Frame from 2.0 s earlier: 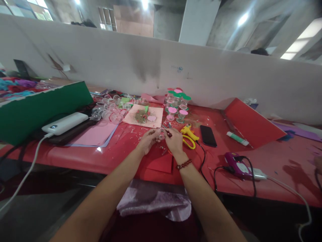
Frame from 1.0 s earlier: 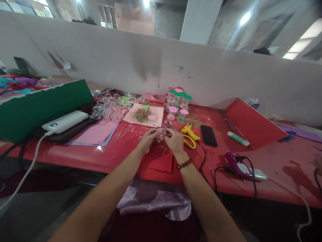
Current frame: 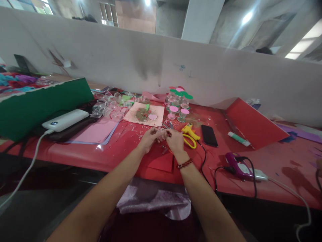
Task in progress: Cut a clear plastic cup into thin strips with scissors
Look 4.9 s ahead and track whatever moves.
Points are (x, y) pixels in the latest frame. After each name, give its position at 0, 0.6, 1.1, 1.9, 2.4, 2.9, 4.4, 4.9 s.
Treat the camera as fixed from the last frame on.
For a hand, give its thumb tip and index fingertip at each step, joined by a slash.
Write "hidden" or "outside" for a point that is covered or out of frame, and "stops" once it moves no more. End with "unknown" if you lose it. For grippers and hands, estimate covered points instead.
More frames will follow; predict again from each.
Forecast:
left hand: (164, 132)/(161, 134) (165, 132)/(161, 134) (163, 132)/(162, 131) (162, 133)/(164, 129) (163, 133)/(162, 130) (166, 135)/(164, 132) (160, 132)/(161, 127) (164, 135)/(162, 130)
right hand: (166, 133)/(163, 132) (166, 133)/(164, 133) (167, 131)/(165, 132) (168, 129)/(165, 130) (167, 130)/(164, 129) (167, 133)/(166, 133) (173, 129)/(169, 127) (167, 131)/(165, 131)

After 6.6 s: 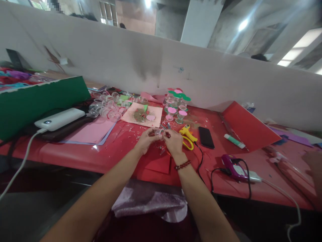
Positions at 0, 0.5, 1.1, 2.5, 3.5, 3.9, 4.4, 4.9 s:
left hand: (162, 137)/(160, 132) (161, 133)/(162, 130) stops

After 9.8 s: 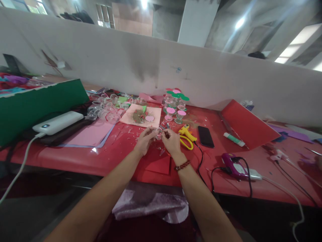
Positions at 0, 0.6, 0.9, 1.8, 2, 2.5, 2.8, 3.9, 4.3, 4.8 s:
right hand: (162, 134)/(161, 135) (163, 133)/(161, 135) (163, 135)/(162, 136) (164, 135)/(162, 136) (164, 135)/(162, 136) (164, 135)/(162, 135) (164, 135)/(163, 136) (164, 135)/(163, 136) (164, 133)/(163, 135) (170, 129)/(168, 131)

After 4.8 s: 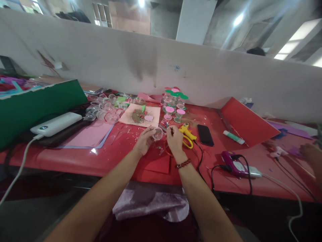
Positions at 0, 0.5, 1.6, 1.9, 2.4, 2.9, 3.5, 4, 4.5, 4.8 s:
small clear plastic cup: (157, 134) (156, 132) (160, 133) (159, 131) (149, 130) (156, 130) (159, 133) stops
left hand: (156, 132)/(158, 130) (154, 130)/(156, 129) (159, 136)/(156, 130) (158, 134)/(155, 128) (150, 128)/(147, 125) (154, 132)/(152, 125) (159, 134)/(159, 129) (160, 137)/(159, 129) stops
right hand: (169, 128)/(167, 130) (165, 129)/(163, 127) (165, 130)/(163, 131) (165, 130)/(163, 131) (164, 131)/(163, 132) (165, 128)/(165, 129) (163, 130)/(161, 130) stops

